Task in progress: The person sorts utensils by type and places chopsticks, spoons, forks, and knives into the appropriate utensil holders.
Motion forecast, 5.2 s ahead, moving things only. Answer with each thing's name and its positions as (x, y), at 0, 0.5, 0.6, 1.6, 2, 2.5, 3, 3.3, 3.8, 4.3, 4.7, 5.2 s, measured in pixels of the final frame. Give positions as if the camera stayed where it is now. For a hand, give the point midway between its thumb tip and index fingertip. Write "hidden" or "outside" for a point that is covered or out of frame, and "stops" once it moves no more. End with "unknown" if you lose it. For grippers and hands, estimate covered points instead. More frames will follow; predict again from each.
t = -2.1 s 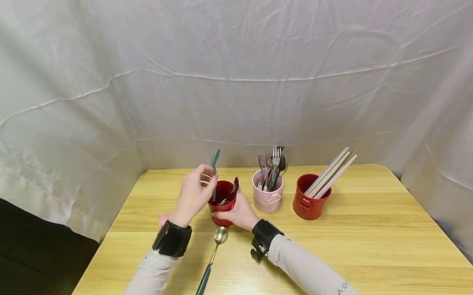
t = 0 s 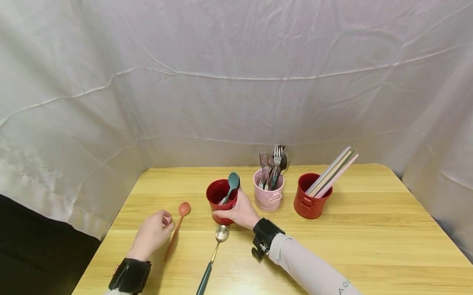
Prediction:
orange plastic spoon: (177, 229) (177, 228) (177, 228) (179, 226) (178, 226) (179, 223) (180, 213) (187, 197) (204, 167) (215, 173) (229, 188) (229, 188)
left hand: (174, 220) (179, 227) (179, 228) (178, 230) (179, 231) (179, 225) (183, 211) (190, 196) (206, 170) (218, 174) (221, 184) (212, 187)

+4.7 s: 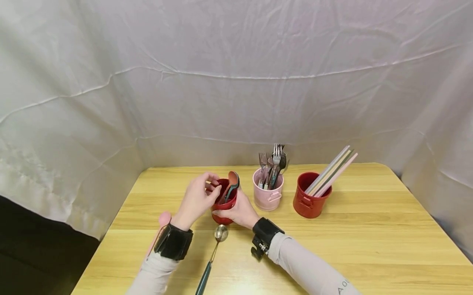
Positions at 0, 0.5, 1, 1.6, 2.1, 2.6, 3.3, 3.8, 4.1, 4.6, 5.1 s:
pink plastic spoon: (157, 235) (157, 235) (157, 235) (157, 235) (157, 238) (160, 239) (166, 239) (173, 235) (177, 230) (183, 212) (192, 183)
left hand: (221, 184) (211, 187) (185, 199) (160, 222) (161, 232) (167, 234) (174, 232) (181, 231) (185, 225) (191, 205) (199, 176)

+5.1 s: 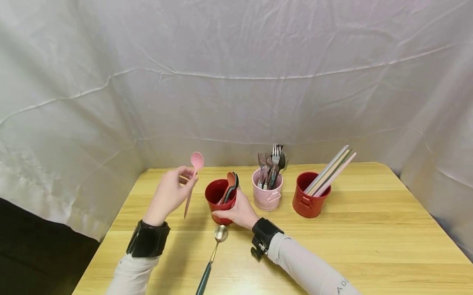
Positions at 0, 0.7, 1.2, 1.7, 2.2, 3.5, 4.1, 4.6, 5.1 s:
pink plastic spoon: (191, 184) (213, 168) (227, 199) stops
gold spoon with dark green handle: (211, 261) (211, 261) (211, 261) (211, 261) (211, 261) (211, 261) (209, 261) (201, 258) (200, 259)
left hand: (199, 177) (218, 164) (222, 179) (216, 184) (205, 195) (215, 250) stops

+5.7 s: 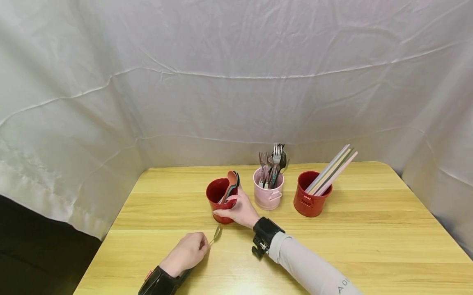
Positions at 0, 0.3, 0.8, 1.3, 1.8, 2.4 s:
gold spoon with dark green handle: (198, 258) (192, 255) (179, 240) (181, 203) (199, 167) (218, 173)
left hand: (209, 247) (205, 247) (193, 231) (190, 196) (204, 162) (223, 167)

